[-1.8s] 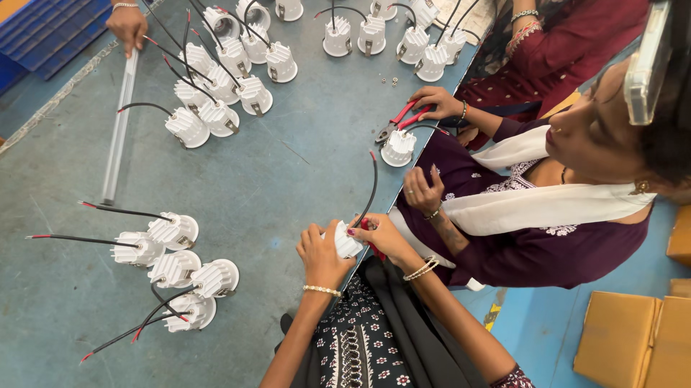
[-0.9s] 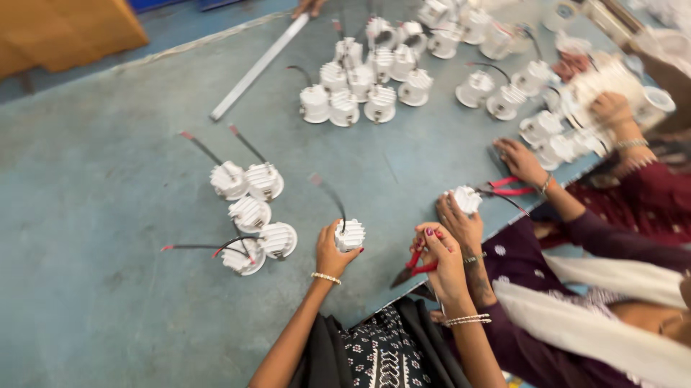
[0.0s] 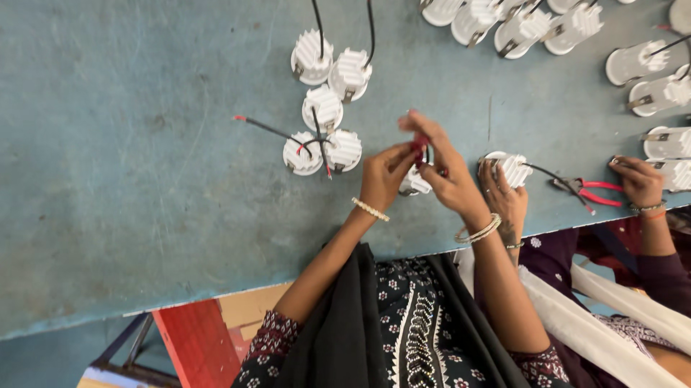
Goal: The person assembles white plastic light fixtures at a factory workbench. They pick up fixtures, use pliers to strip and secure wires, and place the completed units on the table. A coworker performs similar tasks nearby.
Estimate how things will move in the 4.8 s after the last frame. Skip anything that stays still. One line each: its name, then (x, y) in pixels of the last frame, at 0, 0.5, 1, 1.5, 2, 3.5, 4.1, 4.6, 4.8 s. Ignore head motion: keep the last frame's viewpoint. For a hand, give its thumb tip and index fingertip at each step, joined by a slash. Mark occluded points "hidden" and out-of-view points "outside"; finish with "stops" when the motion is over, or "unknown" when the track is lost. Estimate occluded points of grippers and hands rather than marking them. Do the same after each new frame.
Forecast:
red-handled needle-nose pliers: (420, 154) (416, 152) (419, 155) (420, 155) (422, 155) (437, 168) (447, 162) (455, 159) (460, 155)
white light fixture with black wire: (416, 180) (413, 173) (413, 170) (413, 170) (412, 170) (421, 174) (426, 173) (426, 170) (423, 167)
left hand: (414, 153)/(415, 141) (415, 154)/(417, 142) (418, 156)/(421, 145) (419, 157)/(419, 144) (419, 156)/(420, 142) (418, 192)/(431, 153) (429, 191)/(430, 150) (433, 184)/(425, 150) (427, 179)/(423, 146)
right hand: (423, 172)/(413, 118) (434, 177)/(407, 123) (436, 175)/(410, 135) (435, 169)/(412, 140) (437, 170)/(417, 143) (455, 165)/(451, 148) (481, 152)/(483, 133) (489, 136)/(491, 126) (496, 128)/(502, 119)

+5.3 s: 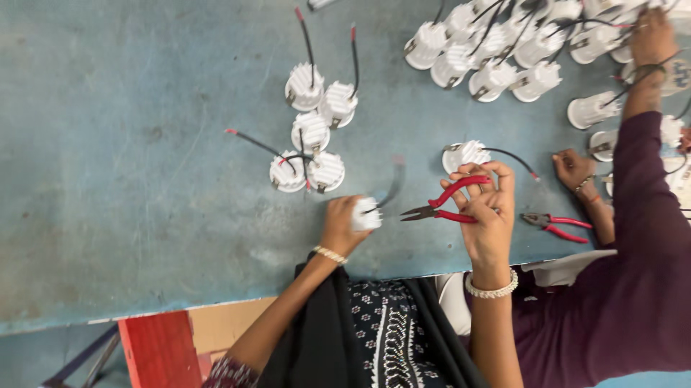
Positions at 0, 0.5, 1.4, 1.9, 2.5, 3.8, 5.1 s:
red-handled needle-nose pliers: (439, 208) (434, 213) (484, 193) (515, 223) (512, 220) (476, 238) (496, 269)
white light fixture with black wire: (365, 214) (296, 205) stops
white light fixture with black wire: (465, 157) (465, 157) (482, 166) (514, 190) (507, 197) (436, 235) (439, 251)
left hand: (371, 228)/(364, 199) (310, 210)/(283, 190) (424, 218)/(395, 172) (473, 225)/(471, 175) (477, 229)/(472, 178) (432, 258)/(419, 220) (442, 282)/(441, 226)
right hand: (465, 206)/(483, 167) (454, 198)/(450, 173) (496, 143)/(479, 152) (514, 155)/(507, 176) (490, 203)/(484, 196) (451, 225)/(445, 221) (480, 240)/(472, 239)

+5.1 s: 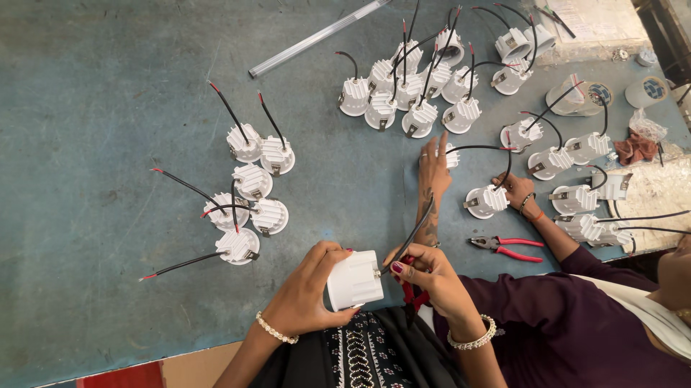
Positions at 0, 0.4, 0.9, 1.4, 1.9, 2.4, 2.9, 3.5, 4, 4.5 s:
red-handled needle-nose pliers: (411, 293) (411, 279) (411, 265) (408, 258) (405, 248) (404, 239) (402, 231) (372, 254) (351, 235) (352, 235)
white light fixture with black wire: (354, 280) (363, 263) (315, 189) (291, 180) (286, 177) stops
white light fixture with black wire: (354, 96) (354, 96) (354, 96) (354, 96) (354, 96) (364, 100) (349, 164) (342, 237) (342, 248) (338, 257)
left hand: (355, 310)/(349, 255) (375, 283)/(374, 231) (328, 199)/(307, 178) (305, 184)/(273, 163) (318, 173)/(312, 150) (365, 120)/(347, 82) (352, 179)/(344, 151) (331, 249)/(327, 221) (355, 238)/(359, 225) (359, 235)/(364, 225)
right hand: (395, 266)/(389, 266) (366, 256)/(370, 252) (395, 256)/(390, 247) (394, 252)/(389, 245) (396, 215)/(394, 211) (374, 206)/(373, 199) (394, 204)/(386, 200) (383, 221)/(375, 216) (355, 246)/(340, 217) (365, 253)/(348, 210)

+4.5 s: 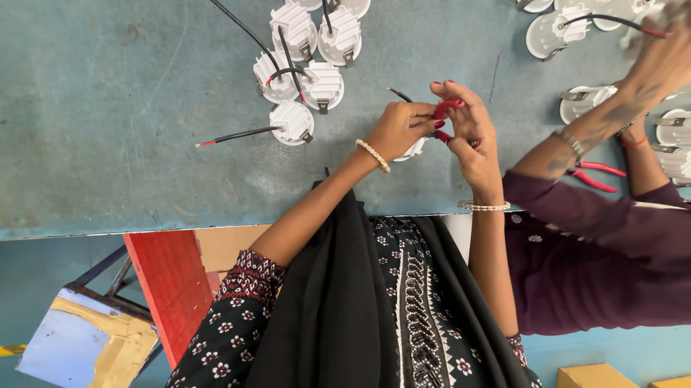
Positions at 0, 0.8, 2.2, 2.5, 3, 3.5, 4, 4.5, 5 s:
red-handled needle-nose pliers: (444, 122) (440, 126) (437, 132) (438, 130) (437, 132) (442, 136) (441, 144) (444, 145) (449, 144)
white light fixture with black wire: (410, 148) (410, 147) (404, 147) (405, 147) (409, 146) (418, 150) (423, 155) (429, 146) (423, 141)
left hand: (437, 124)/(444, 113) (435, 128)/(442, 115) (417, 133)/(427, 131) (419, 136)/(425, 129) (398, 165)/(431, 127) (416, 174)/(433, 130) (411, 171)/(441, 130) (430, 179)/(427, 125) (426, 168)/(424, 122)
right hand: (453, 147)/(448, 85) (453, 148)/(442, 106) (458, 147)/(446, 111) (455, 146)/(449, 112) (456, 144)/(454, 108) (465, 139)/(471, 109) (465, 149)/(470, 119) (473, 148)/(481, 117) (491, 142)/(499, 113)

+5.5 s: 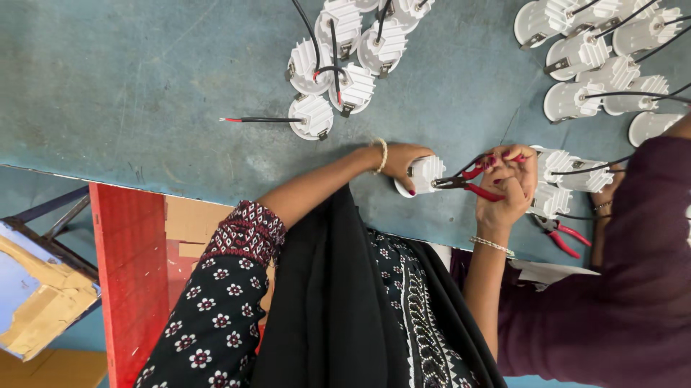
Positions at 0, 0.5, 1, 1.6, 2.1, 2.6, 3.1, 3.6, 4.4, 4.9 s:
white light fixture with black wire: (422, 176) (430, 179) (422, 185) (420, 183) (431, 188) (434, 185) (434, 184) (423, 180) (419, 182) (426, 180)
left hand: (411, 193)/(435, 156) (431, 206)/(425, 161) (414, 204)/(434, 171) (429, 191)/(444, 165) (464, 169)/(464, 165) (462, 169)/(465, 160) (463, 175)/(462, 166) (445, 175)/(458, 159) (435, 183)/(445, 174) (415, 196)/(442, 165)
right hand: (500, 183)/(510, 156) (502, 171)/(519, 153) (494, 183)/(505, 163) (483, 177)/(491, 173) (472, 189)/(480, 141) (479, 193)/(464, 154) (480, 195)/(465, 164) (481, 190)/(474, 171) stops

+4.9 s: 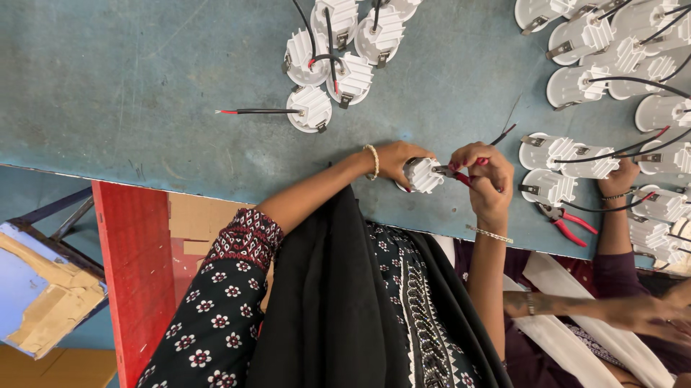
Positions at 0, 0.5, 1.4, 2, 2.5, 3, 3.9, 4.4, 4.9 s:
red-handled needle-nose pliers: (456, 171) (464, 161) (467, 160) (469, 157) (472, 157) (470, 159) (463, 168) stops
white light fixture with black wire: (421, 175) (435, 169) (433, 178) (435, 180) (434, 178) (432, 177) (431, 172) stops
left hand: (410, 191)/(436, 160) (431, 189)/(437, 153) (454, 164)/(464, 147) (468, 155)/(474, 149) (478, 151)/(481, 147) (479, 154)/(480, 149) (447, 156)/(465, 154) (439, 167)/(451, 165) (417, 177)/(459, 148)
right hand: (475, 185)/(467, 164) (483, 165)/(488, 138) (491, 158)/(498, 150) (476, 181)/(479, 127) (477, 174)/(494, 129) (478, 171)/(497, 133) (482, 176)/(493, 152) (476, 176)/(486, 151) (477, 172)/(487, 152)

